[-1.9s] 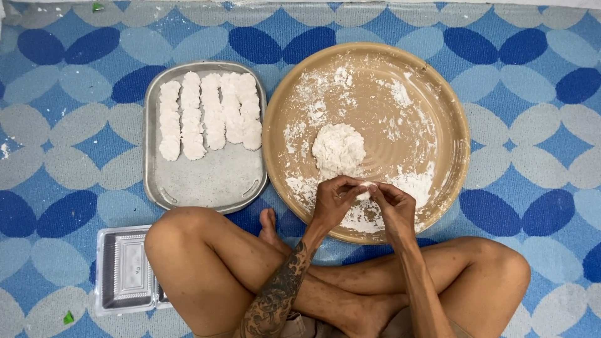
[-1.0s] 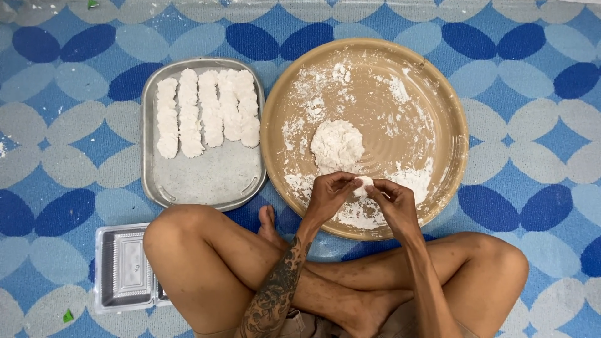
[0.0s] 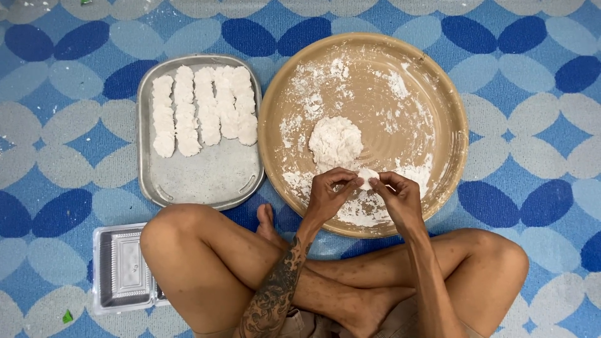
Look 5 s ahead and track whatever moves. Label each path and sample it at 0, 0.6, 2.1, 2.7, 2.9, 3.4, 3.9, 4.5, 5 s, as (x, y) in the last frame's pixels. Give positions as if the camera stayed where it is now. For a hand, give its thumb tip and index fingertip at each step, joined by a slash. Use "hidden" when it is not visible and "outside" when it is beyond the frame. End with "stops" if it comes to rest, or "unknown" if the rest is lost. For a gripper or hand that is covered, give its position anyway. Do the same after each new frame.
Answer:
left hand: (362, 182)/(359, 180) (361, 182)/(359, 176) (363, 182)/(361, 178) (363, 178)/(362, 176) (363, 181)/(361, 178) (358, 173)/(357, 179) (361, 181)/(358, 164) (360, 177)/(361, 170) (358, 173)/(356, 171)

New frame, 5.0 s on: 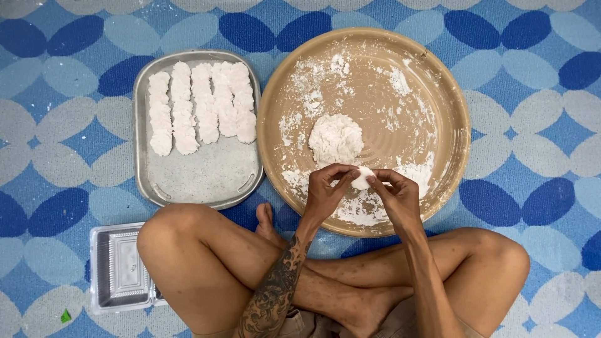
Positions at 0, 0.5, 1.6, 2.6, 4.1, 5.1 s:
small white dough piece: (362, 177) (361, 178) (363, 173) (363, 177) (246, 140) hidden
left hand: (359, 172)/(358, 170) (363, 178)/(359, 166) (360, 178)/(356, 160) (362, 181)/(359, 174) (190, 99)/(181, 85) (272, 123)/(268, 108)
right hand: (366, 177)/(366, 176) (362, 181)/(363, 178) (364, 175)/(364, 173) (366, 180)/(367, 179) (239, 138)/(248, 135) (360, 132)/(359, 117)

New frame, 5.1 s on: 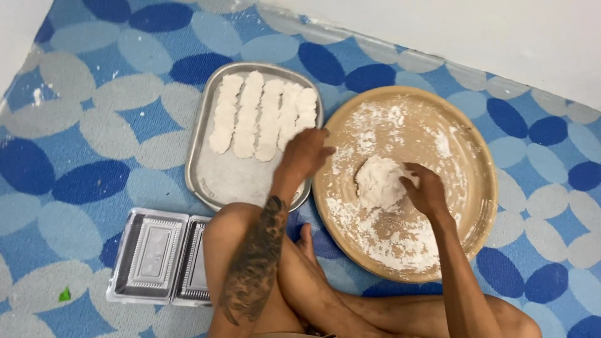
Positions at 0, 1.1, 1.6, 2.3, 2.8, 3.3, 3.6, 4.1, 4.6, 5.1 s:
small white dough piece: hidden hidden (408, 163) (414, 152) (404, 176) (406, 192) (423, 209) (394, 226) stops
left hand: (334, 152)/(331, 137) (383, 182)/(389, 162) (383, 182)/(390, 162) (388, 177)/(392, 157) (396, 179)/(397, 172) (393, 193)/(393, 185) (378, 184)/(380, 180) (378, 195)/(387, 182) (376, 196)/(385, 183) (375, 202)/(383, 190)
right hand: (402, 179)/(404, 165) (386, 178)/(389, 164) (401, 172)/(401, 162) (413, 155)/(418, 150) (398, 183)/(404, 176) (406, 196)/(408, 189) (424, 216)/(429, 203) (392, 233)/(396, 224) (377, 226)/(382, 222) (377, 224)/(381, 220)

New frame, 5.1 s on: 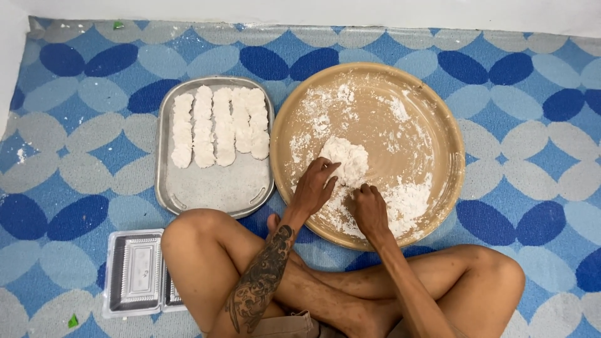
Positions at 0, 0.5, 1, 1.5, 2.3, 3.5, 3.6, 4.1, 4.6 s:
left hand: (336, 180)/(341, 167) (356, 209)/(358, 204) (356, 209)/(352, 206) (355, 208)/(351, 203) (354, 208)/(356, 198) (351, 200)/(351, 204) (352, 203)/(352, 202) (347, 215)/(348, 209) (352, 209)/(354, 210)
right hand: (352, 202)/(355, 197) (362, 210)/(361, 203) (364, 209)/(359, 207) (363, 212)/(362, 208) (362, 206)/(365, 198) (355, 208)/(355, 202) (354, 209)/(357, 200) (352, 217)/(352, 209) (356, 213)/(353, 210)

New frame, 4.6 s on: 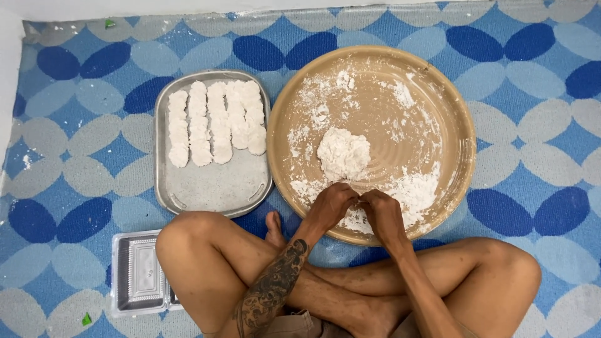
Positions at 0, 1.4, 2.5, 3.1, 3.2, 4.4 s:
left hand: (354, 201)/(357, 202) (353, 196)/(354, 196) (352, 188)/(355, 192) (349, 188)/(354, 188) (350, 188)/(354, 188) (347, 188)/(347, 186)
right hand: (359, 206)/(355, 203) (362, 197)/(359, 196) (358, 192)/(353, 191) stops

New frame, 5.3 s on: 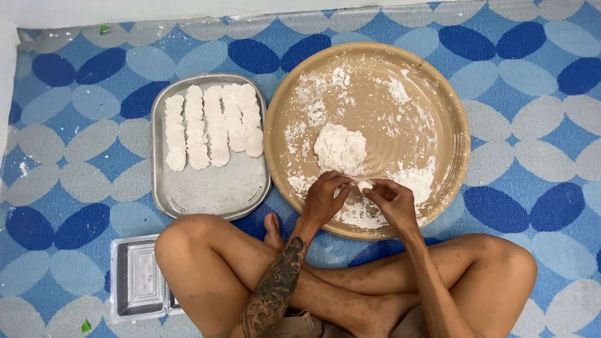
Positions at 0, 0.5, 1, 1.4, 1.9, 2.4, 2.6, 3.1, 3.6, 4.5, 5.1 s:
small white dough piece: (364, 186) hidden hidden hidden hidden hidden hidden hidden (363, 191) (396, 179) (421, 186)
left hand: (350, 188)/(352, 183) (355, 192)/(357, 186) (358, 190)/(361, 192) (358, 192)/(361, 188) (356, 195)/(357, 195) (354, 195)/(360, 192) (357, 200)/(359, 197) (353, 193)/(355, 190) (359, 188)/(353, 192) (346, 187)/(351, 178) (349, 189)/(355, 180)
right hand: (363, 194)/(370, 183) (362, 192)/(358, 185) (364, 193)/(361, 188) (364, 194)/(362, 189) (361, 195)/(362, 196) (363, 193)/(360, 194) (363, 196)/(358, 196) (362, 199)/(360, 191) (360, 200)/(359, 190) (388, 188)/(395, 177) (418, 194)/(421, 182)

